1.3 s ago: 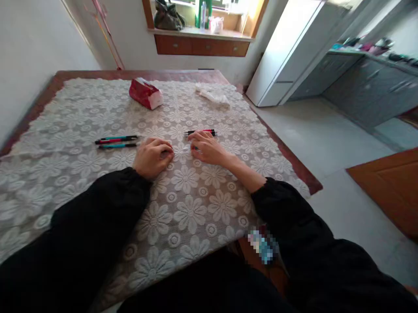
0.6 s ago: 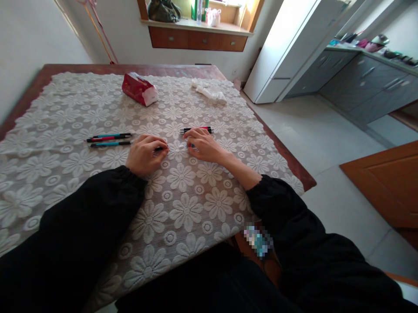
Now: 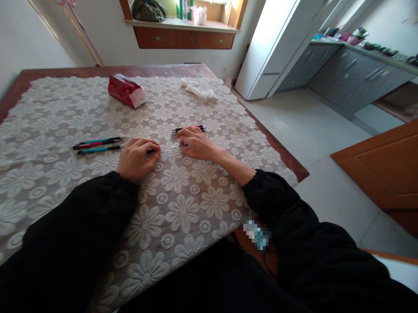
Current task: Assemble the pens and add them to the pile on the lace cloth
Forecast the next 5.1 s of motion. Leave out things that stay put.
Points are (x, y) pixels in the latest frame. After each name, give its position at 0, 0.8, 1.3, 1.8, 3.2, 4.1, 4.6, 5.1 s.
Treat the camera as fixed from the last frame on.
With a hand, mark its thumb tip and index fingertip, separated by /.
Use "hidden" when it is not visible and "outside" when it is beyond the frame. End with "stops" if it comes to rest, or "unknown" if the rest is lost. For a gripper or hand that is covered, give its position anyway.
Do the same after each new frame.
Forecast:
black pen grip section: (151, 151) (151, 150) (152, 148) (154, 149) (154, 151) (162, 152) (160, 150) (158, 150)
right hand: (182, 146)/(180, 148) (182, 145)/(180, 147) (181, 144)/(179, 146) (180, 141)/(179, 143) (181, 143)/(180, 145) (174, 152)/(172, 151) (180, 139)/(172, 142) (175, 150)/(177, 151)

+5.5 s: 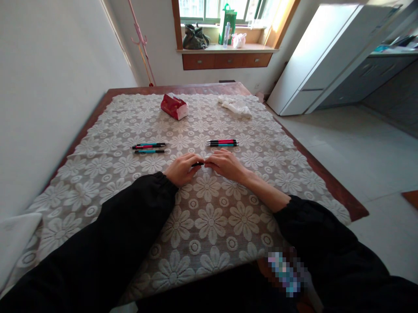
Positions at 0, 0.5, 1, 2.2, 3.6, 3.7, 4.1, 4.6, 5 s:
teal pen barrel: hidden (213, 155) (217, 155) (215, 156) hidden hidden hidden (206, 159) (205, 158)
black pen grip section: (197, 164) (195, 159) (190, 160) (194, 159) (192, 157) (192, 157) (191, 156) (200, 159) (195, 159)
left hand: (199, 166)/(205, 164) (195, 160)/(201, 159) (191, 160)/(196, 158) (187, 167)/(209, 156) (188, 165)/(208, 156) (188, 165)/(208, 156) (189, 164)/(206, 153) (195, 163)/(203, 158) (198, 161)/(198, 154)
right hand: (204, 166)/(206, 165) (213, 151)/(208, 149) (212, 155)/(211, 157) (210, 157)/(208, 158) (212, 160)/(209, 159) (213, 159)/(210, 159) (207, 156)/(206, 156) (205, 160)/(203, 160) (202, 160)/(202, 159)

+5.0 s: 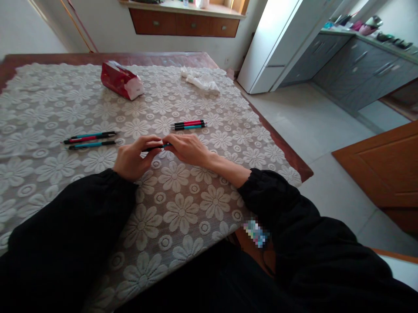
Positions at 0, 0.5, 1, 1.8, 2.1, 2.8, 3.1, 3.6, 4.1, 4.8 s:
teal pen barrel: (167, 145) (163, 147) (152, 144) (157, 147) (160, 146) (161, 143) (164, 141) (181, 131) (182, 134) (183, 133)
black pen grip section: (155, 147) (155, 149) (152, 149) (155, 151) (153, 149) (157, 144) (159, 143) (173, 132) stops
teal pen with black grip: (93, 145) (93, 145) (93, 145) (93, 145) (93, 145) (93, 145) (93, 145) (93, 145) (111, 145) (119, 129)
left hand: (159, 150)/(159, 141) (161, 152)/(161, 147) (160, 151)/(160, 147) (162, 152)/(163, 148) (160, 150)/(161, 150) (154, 145)/(157, 149) (154, 146)/(155, 153) (150, 146)/(152, 137) (115, 149)/(114, 142) (124, 131)/(125, 127)
right hand: (164, 148)/(164, 147) (164, 149)/(165, 149) (166, 151)/(165, 148) (167, 149)/(171, 150) (166, 148)/(170, 148) (167, 145)/(171, 145) (170, 141)/(172, 144) (183, 131)/(183, 130) (183, 134)/(177, 120) (185, 133)/(177, 121)

